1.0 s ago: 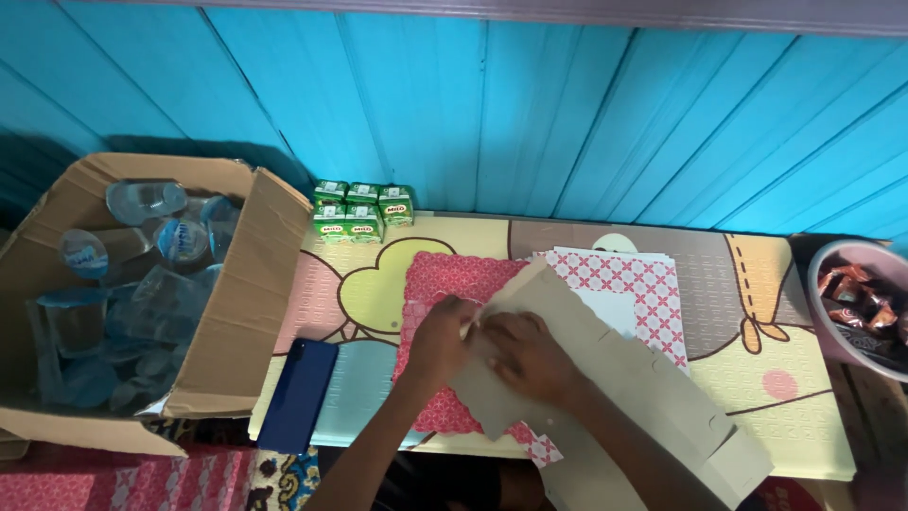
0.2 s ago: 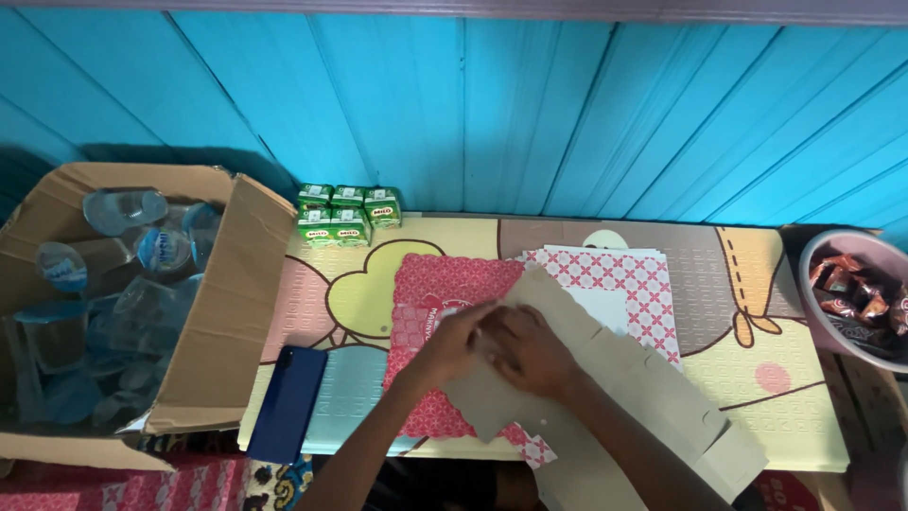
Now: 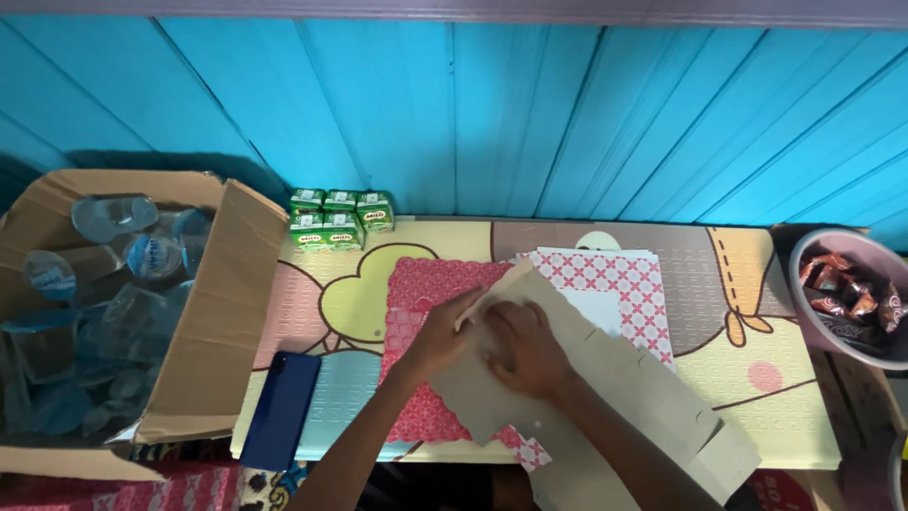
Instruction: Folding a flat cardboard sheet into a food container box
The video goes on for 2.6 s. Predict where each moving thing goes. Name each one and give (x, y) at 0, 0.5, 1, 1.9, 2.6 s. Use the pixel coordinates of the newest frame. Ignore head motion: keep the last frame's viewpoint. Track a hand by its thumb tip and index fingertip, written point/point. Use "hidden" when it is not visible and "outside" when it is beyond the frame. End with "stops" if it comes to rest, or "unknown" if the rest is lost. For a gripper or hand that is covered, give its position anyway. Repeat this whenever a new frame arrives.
left hand: (470, 321)/(486, 288) (490, 331)/(502, 301) (504, 318)/(513, 291) (508, 294)/(517, 274) (523, 282)/(529, 260)
right hand: (487, 359)/(484, 317) (488, 360)/(485, 318) (500, 347)/(496, 306) (505, 338)/(506, 297) (505, 332)/(515, 280)

